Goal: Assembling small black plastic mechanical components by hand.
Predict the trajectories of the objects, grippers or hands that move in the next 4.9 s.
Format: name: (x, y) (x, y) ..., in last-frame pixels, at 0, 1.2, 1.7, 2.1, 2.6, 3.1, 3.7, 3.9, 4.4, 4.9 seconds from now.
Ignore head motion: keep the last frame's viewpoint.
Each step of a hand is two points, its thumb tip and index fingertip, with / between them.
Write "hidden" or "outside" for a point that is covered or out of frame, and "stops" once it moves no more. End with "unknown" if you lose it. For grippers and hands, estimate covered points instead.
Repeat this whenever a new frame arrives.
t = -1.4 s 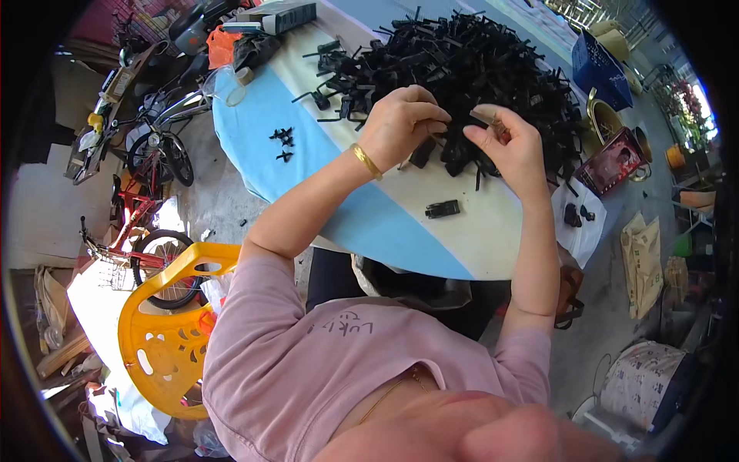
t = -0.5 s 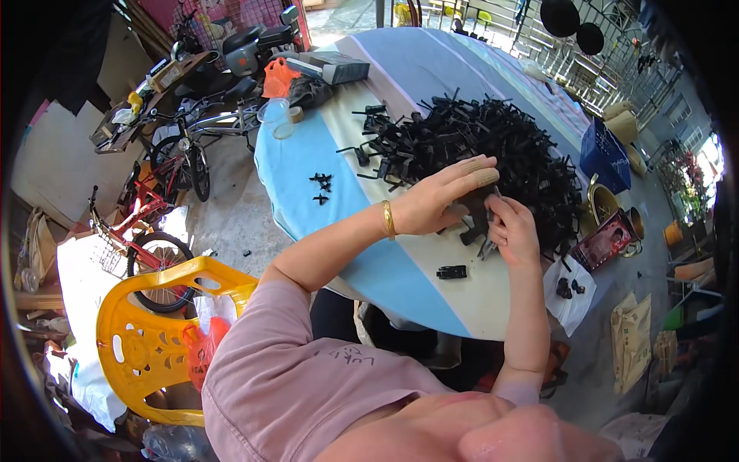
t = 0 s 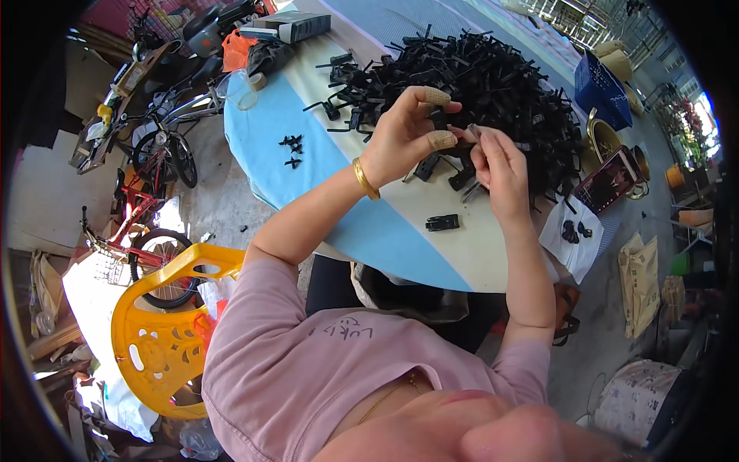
slim metal trimming tool: (477, 176) (476, 157) (483, 178) (482, 178) (476, 180) (512, 157) (493, 151) (484, 176) (479, 182) (476, 188)
black plastic component: (439, 119) (445, 144) (467, 156) (456, 136) (448, 141) (456, 194) (446, 203) stops
black plastic component: hidden hidden hidden hidden hidden hidden (461, 140) (453, 148) (453, 136) (445, 139)
left hand: (451, 142)/(448, 97) (453, 166)/(454, 114) (454, 173)/(464, 155) (451, 145)/(440, 139) (451, 154)/(454, 135) (458, 214)/(461, 179) (451, 135)/(453, 126) (451, 128)/(454, 117) (459, 159)/(464, 127) (451, 155)/(452, 134)
right hand: (483, 134)/(467, 131) (450, 159)/(457, 141) (476, 154)/(470, 140) (483, 140)/(471, 137) (463, 152)/(457, 161) (505, 127)/(495, 128) (472, 153)/(471, 137) (466, 163)/(467, 147) (474, 138)/(464, 143) (461, 148)/(451, 151)

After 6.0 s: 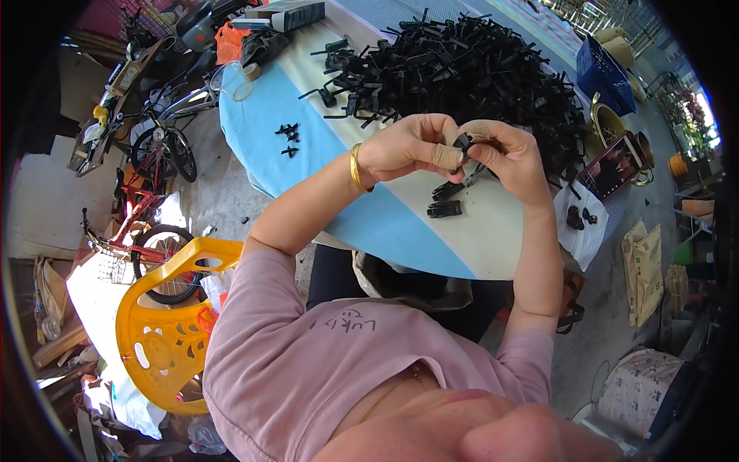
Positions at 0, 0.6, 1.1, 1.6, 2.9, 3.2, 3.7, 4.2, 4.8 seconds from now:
slim metal trimming tool: (479, 165) (478, 162) (487, 168) (486, 158) (473, 166) (478, 163) (482, 150) (475, 166) (477, 170)
black plastic component: (461, 147) (450, 124) (455, 135) (460, 209) stops
black plastic component: hidden hidden hidden (427, 119) (445, 128) (446, 104) (456, 138) (444, 120) (445, 117)
left hand: (455, 156)/(457, 145) (454, 140)/(453, 115) (451, 142)/(443, 123) (454, 155)/(447, 102) (449, 137)/(452, 122) (446, 114)/(447, 86) (451, 136)/(464, 107) (453, 139)/(455, 115) (453, 130)/(455, 105)
right hand: (470, 148)/(464, 130) (467, 133)/(461, 135) (471, 149)/(465, 130) (466, 134)/(469, 127) (461, 135)/(452, 136) (465, 129)/(461, 121) (458, 141)/(469, 125) (466, 128)/(453, 131) (470, 125)/(460, 128)

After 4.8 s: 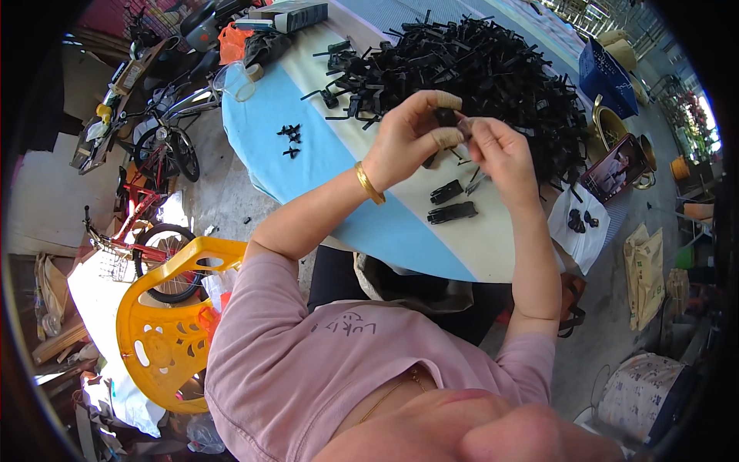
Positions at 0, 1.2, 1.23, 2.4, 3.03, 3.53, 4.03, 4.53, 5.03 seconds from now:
slim metal trimming tool: (478, 171) (477, 162) (476, 161) (485, 148) (481, 156) (474, 168) (506, 140) (490, 149) (475, 170)
black plastic component: (446, 118) (437, 203) stops
black plastic component: (430, 158) (451, 111) (447, 107) (437, 100) (458, 127) (450, 121) (458, 149) (434, 237) (434, 237)
left hand: (454, 131)/(456, 106) (453, 137)/(456, 92) (451, 133)/(453, 90) (437, 103)/(443, 83) (460, 145)/(467, 107) (452, 136)/(456, 107) (461, 167)/(463, 136) (456, 153)/(454, 96) (459, 151)/(461, 116)
right hand: (472, 126)/(461, 129) (460, 128)/(454, 120) (464, 127)/(457, 119) (466, 133)/(470, 125) (466, 129)/(469, 124) (469, 131)/(457, 130) (495, 131)/(490, 121) (475, 137)/(474, 131) (462, 136)/(458, 129)

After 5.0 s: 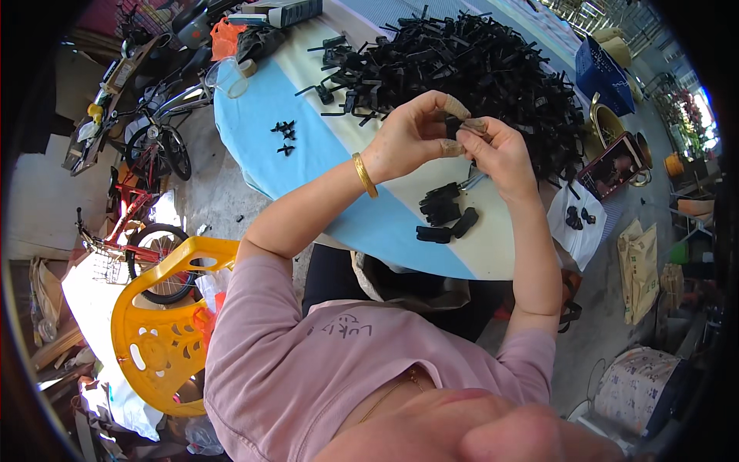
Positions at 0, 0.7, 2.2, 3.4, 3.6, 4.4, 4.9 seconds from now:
slim metal trimming tool: (476, 169) (475, 168) (492, 161) (479, 173) (494, 164) (485, 160) (476, 172)
black plastic component: hidden hidden (478, 137) (444, 136) (457, 136) hidden hidden
black plastic component: hidden hidden hidden hidden (483, 156) (451, 148) (457, 114)
left hand: (460, 149)/(463, 115) (455, 136)/(456, 110) (456, 154)/(464, 96) (456, 144)/(456, 124) (463, 158)/(465, 129) (451, 123)/(471, 134) (453, 133)/(456, 105)
right hand: (462, 134)/(459, 127) (468, 133)/(457, 131) (484, 138)/(482, 124) (466, 141)/(462, 146) (485, 143)/(482, 140) (469, 155)/(466, 140) (473, 126)/(463, 129)

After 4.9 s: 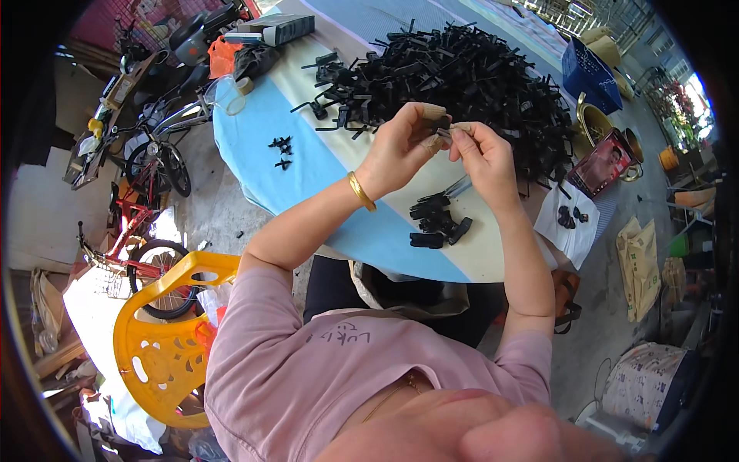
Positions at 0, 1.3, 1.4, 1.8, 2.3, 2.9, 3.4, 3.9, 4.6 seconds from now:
slim metal trimming tool: (463, 177) (476, 148) (471, 174) (467, 177) (485, 163) (499, 182) (453, 141) (463, 176) (472, 146)
black plastic component: (440, 122) (450, 142) (441, 136) (434, 129) (448, 144) (461, 212) stops
black plastic component: hidden hidden hidden hidden hidden (485, 169) (428, 126) (437, 121) (422, 116)
left hand: (438, 140)/(440, 113) (453, 168)/(460, 121) (449, 158)/(452, 118) (443, 145)/(444, 118) (451, 167)/(459, 129) (451, 146)/(459, 135) (418, 111)/(445, 108) (437, 139)/(436, 114) (418, 108)/(430, 93)
right hand: (457, 133)/(448, 137) (450, 142)/(455, 134) (451, 140)/(451, 137) (452, 138)/(442, 143) (475, 155)/(473, 147) (494, 190)/(499, 174) (454, 134)/(455, 125) (452, 134)/(444, 136) (458, 139)/(459, 132)

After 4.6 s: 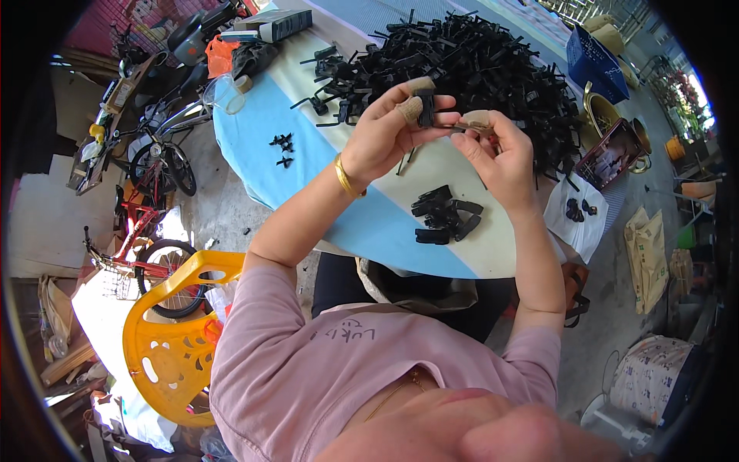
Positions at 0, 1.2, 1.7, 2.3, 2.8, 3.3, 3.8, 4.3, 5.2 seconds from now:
slim metal trimming tool: (478, 139) (466, 177) (490, 145) (472, 149) (474, 174) (466, 178) (480, 158) (470, 171) (528, 155)
black plastic component: (425, 109) (434, 129) (465, 222) stops
black plastic component: hidden hidden (480, 150) (446, 138) (443, 123) (437, 133) (448, 135) (442, 124) (451, 195)
left hand: (421, 100)/(433, 84) (444, 140)/(444, 122) (458, 204)/(472, 171) (445, 137)/(465, 119) (450, 142)/(446, 106) (442, 136)/(443, 117) (440, 125)/(459, 110) (449, 142)/(452, 112) (455, 207)/(478, 179)
right hand: (464, 132)/(464, 124) (454, 135)/(444, 136) (493, 160)/(491, 146) (466, 148)/(462, 134) (460, 130)/(451, 135) (453, 138)/(444, 142) (460, 141)/(468, 131) (462, 131)/(449, 131) (525, 161)/(528, 143)

